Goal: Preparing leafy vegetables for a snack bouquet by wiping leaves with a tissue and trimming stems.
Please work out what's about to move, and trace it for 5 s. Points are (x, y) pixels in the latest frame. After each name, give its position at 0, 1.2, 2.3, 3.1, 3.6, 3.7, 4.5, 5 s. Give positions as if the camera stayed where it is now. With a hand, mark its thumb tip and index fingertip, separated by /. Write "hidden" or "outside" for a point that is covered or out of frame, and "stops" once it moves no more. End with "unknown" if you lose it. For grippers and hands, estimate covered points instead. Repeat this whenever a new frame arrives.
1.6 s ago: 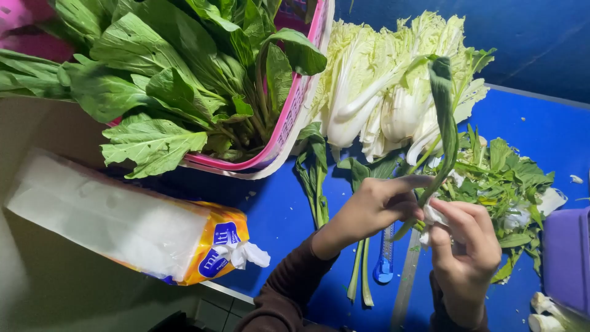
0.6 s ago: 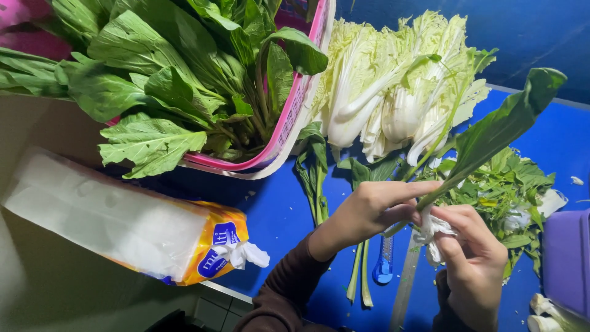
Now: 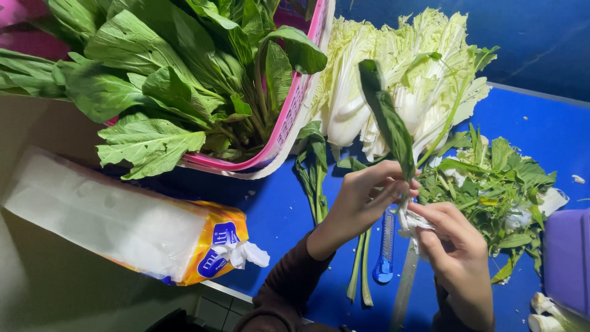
crumpled white tissue: (412, 222) (431, 227) (420, 221) (412, 224) (432, 230) (433, 232) (429, 222) (464, 233)
broad green leaf with stalk: (396, 138) (406, 146) (376, 130) (377, 141) (385, 181) (385, 179) (397, 149) (439, 171)
left hand: (405, 187)/(416, 180) (412, 201)/(423, 198) (379, 179)/(393, 143) (393, 176)/(400, 146) (423, 211)/(426, 201) (422, 205)/(428, 200) (415, 195)/(418, 170) (412, 214)/(416, 198)
right hand: (420, 226)/(407, 207) (416, 225)/(421, 211) (406, 221)/(408, 208) (403, 224)/(407, 212) (413, 218)/(430, 212) (416, 217)/(429, 212) (418, 216)/(427, 205) (471, 226)/(457, 201)

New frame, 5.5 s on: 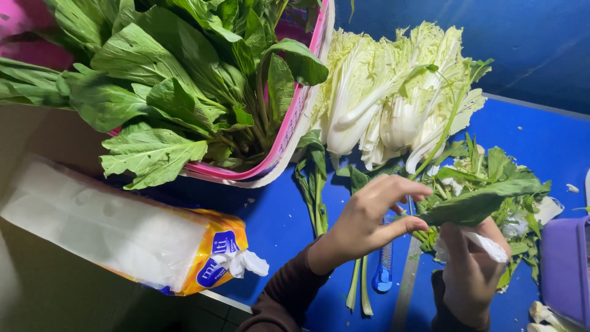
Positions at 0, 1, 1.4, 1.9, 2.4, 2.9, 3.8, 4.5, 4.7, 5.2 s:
crumpled white tissue: (479, 245) (486, 255) (470, 250) (471, 248) (465, 249) (480, 252) (424, 276) (413, 314) (412, 321) (413, 302)
broad green leaf with stalk: (466, 207) (434, 195) (444, 203) (407, 186) (424, 190) (435, 195) (424, 253) (374, 276) (365, 276) (365, 276)
left hand: (428, 226)/(429, 195) (413, 210)/(397, 213) (420, 221)/(412, 215) (399, 195)/(389, 198) (401, 203)/(402, 196) (420, 236)/(414, 178) (406, 259)/(397, 252) (371, 241)/(375, 206) (358, 213)/(355, 186) (332, 213)/(318, 199)
right hand: (448, 223)/(444, 209) (454, 230)/(451, 232) (460, 249)/(445, 233) (442, 223)/(434, 226) (431, 231)/(434, 224) (452, 235)/(446, 236) (400, 266)/(403, 269) (393, 298)/(387, 278) (392, 305)/(385, 288) (399, 301)/(413, 272)

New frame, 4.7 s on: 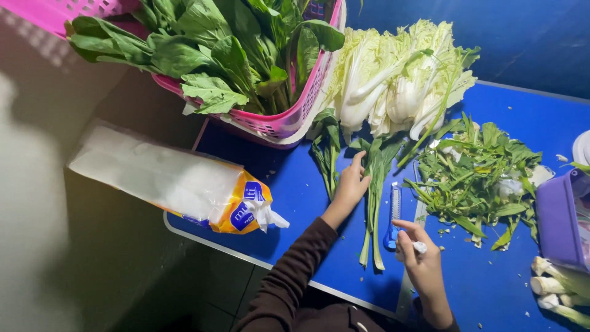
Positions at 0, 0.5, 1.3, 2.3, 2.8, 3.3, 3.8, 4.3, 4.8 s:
crumpled white tissue: (418, 247) (419, 240) (406, 232) (412, 190) (433, 182) (450, 174) (461, 181) (455, 195) (467, 184)
small bunch of leafy greens: (327, 157) (329, 161) (365, 181) (367, 128) (363, 123) (375, 114) (353, 145) (335, 187) (384, 121)
long narrow green leaf with stalk: hidden hidden hidden (364, 85) (405, 76) (500, 85) (527, 131) (485, 158) (532, 124)
left hand: (368, 176)/(365, 152) (345, 178)/(332, 166) (359, 203)/(366, 188) (379, 138)/(379, 115) (404, 154)/(388, 109) (414, 154)/(406, 126) (416, 167)/(403, 142) (415, 169)/(410, 160) (414, 149)/(411, 128)
right hand: (400, 234)/(393, 224) (406, 239)/(418, 216) (395, 232)/(400, 209) (383, 185)/(386, 162) (410, 169)/(410, 166) (430, 160)/(428, 158) (469, 157)/(456, 161) (466, 165)/(454, 162) (476, 170)/(461, 167)

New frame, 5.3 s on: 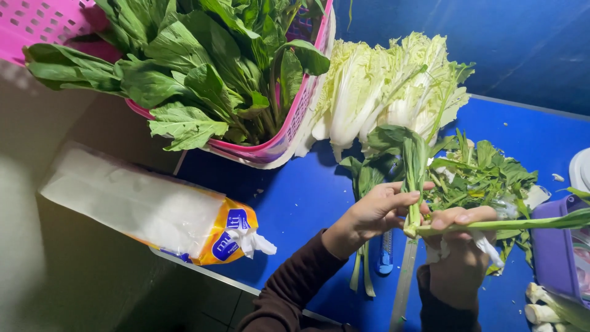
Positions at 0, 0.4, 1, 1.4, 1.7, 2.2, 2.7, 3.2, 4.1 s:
crumpled white tissue: (461, 244) (520, 258) (496, 233) (426, 223) (432, 204) (401, 210) (405, 198) (411, 204) (414, 214)
small bunch of leafy greens: (411, 171) (359, 143) (323, 153) stops
long narrow green leaf with stalk: (521, 224) (570, 226) (527, 161) (413, 139) (356, 115) (361, 110) (383, 114) (364, 113) (351, 122)
left hand: (418, 196)/(431, 185) (373, 183)/(372, 153) (337, 188)/(327, 160) (418, 184)/(424, 177) (382, 159)/(384, 154) (391, 159)/(393, 151) (403, 171)/(404, 157) (401, 165)/(401, 157) (390, 157)/(389, 151)
right hand: (465, 231)/(458, 225) (571, 231)/(574, 219) (497, 212)/(474, 204) (407, 206)/(396, 191) (472, 185)/(437, 164) (405, 204)/(415, 197) (388, 197)/(399, 184) (398, 201)/(402, 193) (398, 212)/(401, 205)

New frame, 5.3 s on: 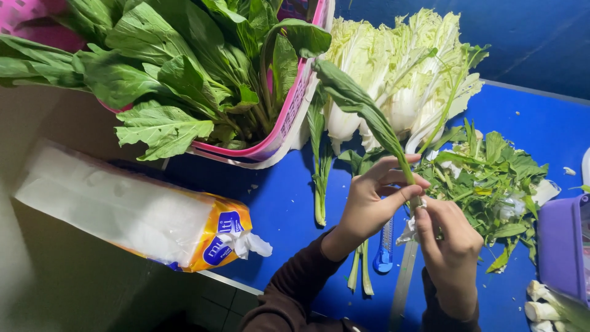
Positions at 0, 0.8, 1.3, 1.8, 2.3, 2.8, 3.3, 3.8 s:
crumpled white tissue: (413, 224) (439, 223) (422, 225) (427, 224) (430, 222) (437, 227) (430, 224) (433, 221)
long narrow green leaf with stalk: (373, 120) (370, 122) (335, 147) (343, 156) (341, 179) (343, 184) (353, 159) (341, 147)
left hand: (422, 189)/(420, 160) (417, 183)/(409, 152) (405, 186)/(394, 160) (421, 202)/(426, 195) (428, 203)/(428, 191) (427, 203)/(429, 194) (431, 201)/(431, 188) (416, 190)/(408, 171)
right hand: (420, 210)/(417, 201) (426, 218)/(439, 208) (413, 208)/(418, 207) (423, 211)/(433, 208) (433, 212)/(444, 215) (444, 208)/(447, 212) (431, 207)/(441, 210) (437, 203)/(442, 208)

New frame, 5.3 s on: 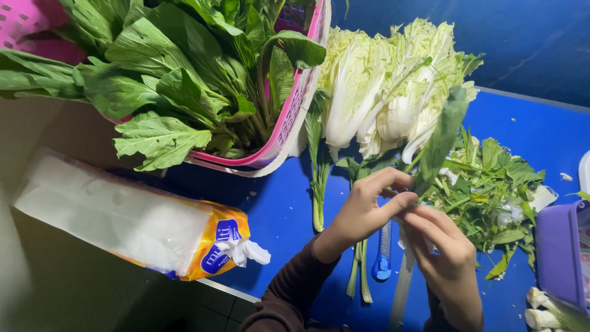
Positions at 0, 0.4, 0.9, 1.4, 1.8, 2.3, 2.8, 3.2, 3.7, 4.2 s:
crumpled white tissue: (407, 238) (419, 230) (417, 234) (420, 230) (419, 235) (417, 235) (413, 240) (411, 234) stops
long narrow green leaf with stalk: (435, 152) (446, 158) (413, 154) (426, 151) (436, 151) (420, 151) (403, 151) (399, 152) (411, 156) (422, 147)
left hand: (413, 194)/(410, 191) (411, 199)/(413, 197) (417, 210)/(410, 203) (404, 210)/(422, 193) (411, 203)/(419, 191) (412, 205)/(403, 195) (410, 195)/(399, 196) (405, 190)/(406, 185) (410, 199)/(407, 195) (403, 186)/(402, 178)
right hand: (407, 228)/(402, 215) (415, 224)/(416, 210) (413, 226)/(419, 198) (415, 225)/(429, 192) (415, 226)/(423, 196) (409, 227)/(419, 197) (416, 227)/(407, 207) (416, 228)/(412, 202) (414, 230)/(425, 200) (412, 231)/(417, 205)

